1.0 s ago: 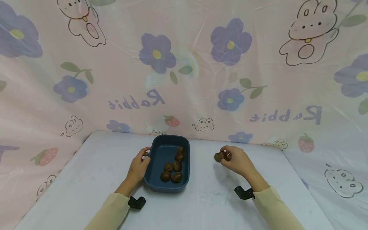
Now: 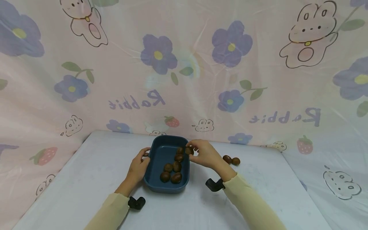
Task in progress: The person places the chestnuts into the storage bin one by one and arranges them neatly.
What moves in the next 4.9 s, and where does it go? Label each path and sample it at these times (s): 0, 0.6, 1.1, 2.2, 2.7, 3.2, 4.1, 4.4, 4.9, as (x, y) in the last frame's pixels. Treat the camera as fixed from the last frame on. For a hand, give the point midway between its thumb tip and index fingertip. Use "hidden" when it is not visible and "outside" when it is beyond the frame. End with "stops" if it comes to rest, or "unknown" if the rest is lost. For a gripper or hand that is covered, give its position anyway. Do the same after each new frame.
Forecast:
brown chestnut: (189, 151) (177, 154) (171, 155) (170, 156) (170, 157) stops
right hand: (190, 153) (176, 157) (171, 156) (170, 157) (171, 159) (171, 157) (188, 151) (198, 152) (212, 157)

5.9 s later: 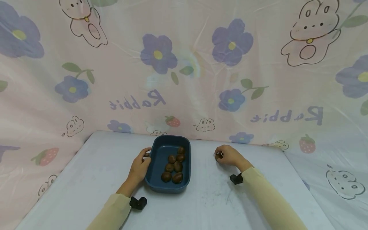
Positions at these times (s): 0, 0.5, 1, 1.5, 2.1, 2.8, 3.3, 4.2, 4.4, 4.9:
olive-brown chestnut: (219, 157) (218, 156) (212, 150) (199, 142) (180, 142) (172, 145) (172, 148) stops
right hand: (219, 158) (219, 159) (212, 151) (199, 144) (179, 144) (173, 149) (173, 151) (173, 150) (174, 150) (180, 148)

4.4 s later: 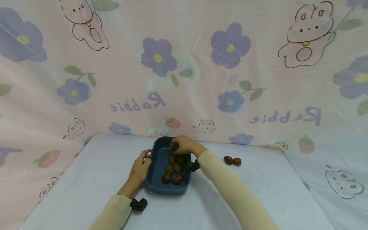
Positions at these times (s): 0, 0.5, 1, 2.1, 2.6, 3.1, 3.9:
right hand: (174, 151) (180, 149) (189, 149) (214, 152) (224, 156) (228, 158) (228, 160)

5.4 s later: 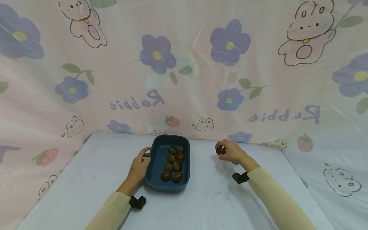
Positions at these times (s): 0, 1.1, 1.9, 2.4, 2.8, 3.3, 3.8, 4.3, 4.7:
dark reddish-brown chestnut: (221, 151) (188, 154) (162, 168) (158, 170) (157, 170) (156, 172) stops
right hand: (220, 154) (187, 156) (160, 171) (156, 173) (155, 174) (154, 175) (155, 175) (160, 170) (170, 165)

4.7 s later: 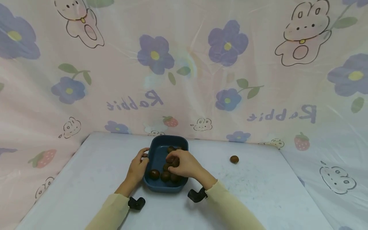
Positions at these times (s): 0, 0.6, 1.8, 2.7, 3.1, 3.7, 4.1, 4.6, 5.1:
round brown chestnut: (234, 159) (234, 159) hidden (234, 159) (234, 159) (234, 158) (233, 157) (229, 156) (222, 155)
right hand: (169, 165) (187, 158) (225, 154) (235, 157) (235, 159) (235, 159) (234, 158) (230, 157) (223, 157)

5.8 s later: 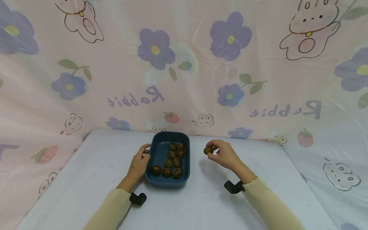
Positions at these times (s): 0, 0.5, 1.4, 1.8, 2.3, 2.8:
round brown chestnut: (208, 151) (193, 153) (166, 156) (163, 158) (161, 160) (160, 161)
right hand: (209, 152) (193, 154) (165, 159) (161, 160) stops

